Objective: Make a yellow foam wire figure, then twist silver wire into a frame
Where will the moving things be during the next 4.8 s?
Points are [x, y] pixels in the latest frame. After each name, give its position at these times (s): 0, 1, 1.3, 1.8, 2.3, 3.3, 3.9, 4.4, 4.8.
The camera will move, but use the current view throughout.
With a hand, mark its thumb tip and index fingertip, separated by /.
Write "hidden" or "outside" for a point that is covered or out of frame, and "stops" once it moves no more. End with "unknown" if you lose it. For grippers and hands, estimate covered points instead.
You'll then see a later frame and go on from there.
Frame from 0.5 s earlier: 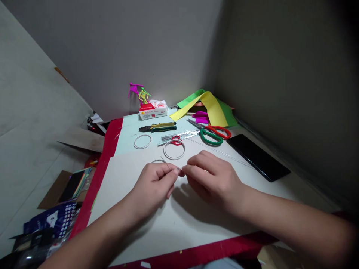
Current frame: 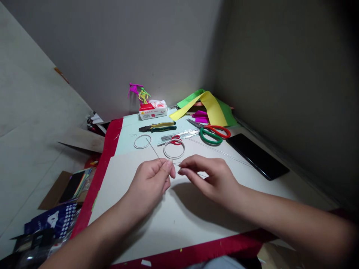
twisted silver wire frame: [175, 164] [185, 181] [190, 189] [190, 190] [186, 176] [186, 177] [183, 181] [183, 177] [180, 172]
left hand: [174, 160]/[175, 177] [188, 173]/[175, 197] [195, 180]/[178, 208] [193, 187]/[181, 210] [184, 173]/[178, 191] [185, 176]/[180, 199] [184, 177]/[173, 199] [184, 177]/[171, 196] [178, 168]/[176, 190]
right hand: [185, 172]/[180, 171] [188, 189]/[186, 187] [196, 190]/[193, 193] [193, 197]/[195, 194] [198, 179]/[190, 184] [188, 178]/[190, 190] [187, 186]/[186, 196] [190, 184]/[190, 190] [182, 178]/[188, 180]

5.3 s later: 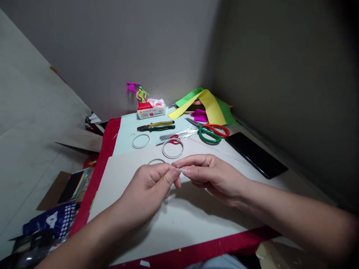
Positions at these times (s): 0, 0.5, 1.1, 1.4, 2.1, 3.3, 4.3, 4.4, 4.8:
left hand: [179, 168]/[177, 190] [179, 165]/[177, 188] [181, 170]/[173, 195] [181, 169]/[173, 192] [175, 169]/[175, 181] [175, 168]/[168, 191] [177, 165]/[170, 191] [176, 165]/[171, 189] [180, 173]/[184, 181]
right hand: [182, 171]/[175, 168] [187, 165]/[180, 171] [182, 177]/[186, 179] [178, 182]/[183, 181] [178, 175]/[177, 175] [182, 176]/[179, 179] [186, 170]/[180, 171] [187, 162]/[180, 170] [184, 168]/[188, 183]

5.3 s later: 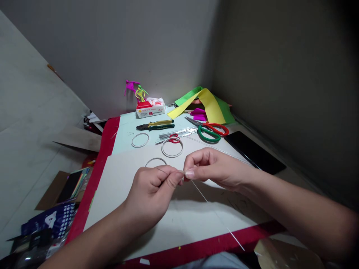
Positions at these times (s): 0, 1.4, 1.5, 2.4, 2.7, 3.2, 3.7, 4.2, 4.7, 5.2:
twisted silver wire frame: [184, 173] [177, 166] [176, 165] [183, 172] [183, 175] [185, 174] [183, 172] [177, 167] [176, 164] [174, 166]
left hand: [180, 172]/[184, 185] [176, 160]/[171, 181] [175, 161]/[171, 181] [179, 171]/[177, 189] [184, 177]/[183, 186] [180, 172]/[178, 188] [179, 168]/[168, 190] [175, 161]/[170, 182] [172, 156]/[163, 178] [174, 159]/[167, 181]
right hand: [185, 176]/[188, 179] [182, 169]/[176, 176] [183, 169]/[175, 170] [188, 170]/[189, 181] [190, 172]/[193, 180] [185, 181]/[193, 179] [188, 176]/[195, 186] [183, 170]/[176, 178] [183, 170]/[171, 160] [191, 172]/[175, 167]

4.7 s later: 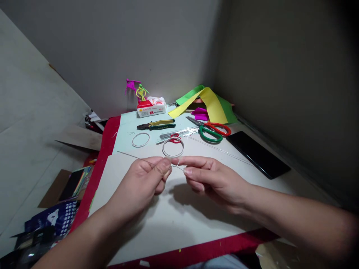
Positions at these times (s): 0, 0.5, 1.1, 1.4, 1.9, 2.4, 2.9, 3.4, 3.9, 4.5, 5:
twisted silver wire frame: [176, 166] [174, 168] [181, 165] [182, 168] [179, 163] [178, 164] [182, 144] [171, 177] [176, 174] [178, 178] [183, 188]
left hand: [173, 157]/[163, 180] [175, 160]/[167, 183] [174, 169]/[179, 167] [178, 168]/[179, 189] [177, 166]/[182, 167] [175, 164]/[180, 172] [163, 155]/[162, 142] [173, 158]/[181, 169] [183, 175]/[185, 201] [177, 179]/[178, 193] [179, 186]/[173, 205]
right hand: [184, 172]/[171, 161] [192, 175]/[175, 169] [190, 169]/[179, 167] [192, 170]/[187, 172] [185, 162]/[188, 172] [183, 162]/[182, 168] [192, 145]/[186, 145] [183, 183]/[169, 180] [192, 173]/[176, 175] [185, 177]/[180, 179] [189, 194]/[186, 191]

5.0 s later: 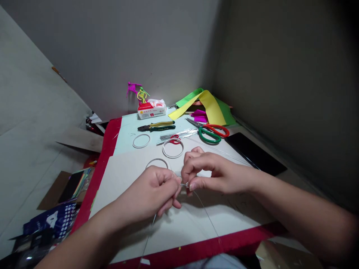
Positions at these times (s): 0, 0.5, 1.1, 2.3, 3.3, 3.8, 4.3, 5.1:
twisted silver wire frame: [183, 184] [183, 177] [180, 172] [182, 164] [177, 154] [177, 155] stops
left hand: [180, 183]/[174, 200] [178, 177]/[176, 193] [177, 169]/[173, 185] [180, 165]/[181, 186] [177, 161]/[182, 168] [181, 166]/[187, 172] [181, 165]/[190, 172] [186, 173]/[192, 182]
right hand: [189, 189]/[186, 187] [186, 181]/[189, 180] [184, 172]/[187, 173] [188, 162]/[186, 162] [185, 156]/[186, 161] [185, 154]/[186, 159] [183, 161]/[184, 163] [183, 162]/[181, 162]

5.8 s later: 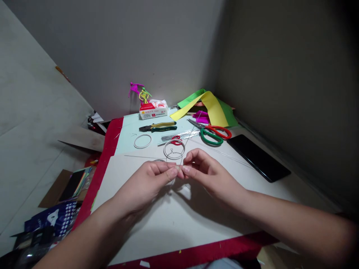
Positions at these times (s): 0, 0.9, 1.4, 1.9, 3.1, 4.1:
twisted silver wire frame: [174, 155] [166, 160] [174, 175] [173, 173] [174, 172] [176, 169]
left hand: [183, 169]/[188, 180] [181, 175]/[184, 173] [171, 161]/[173, 178] [174, 162]/[173, 181] [175, 168]/[172, 188] [177, 169]/[174, 185]
right hand: [184, 167]/[187, 164] [180, 178]/[184, 191] [185, 181]/[196, 190] [185, 177]/[175, 170] [189, 173]/[180, 170] [191, 170]/[183, 171]

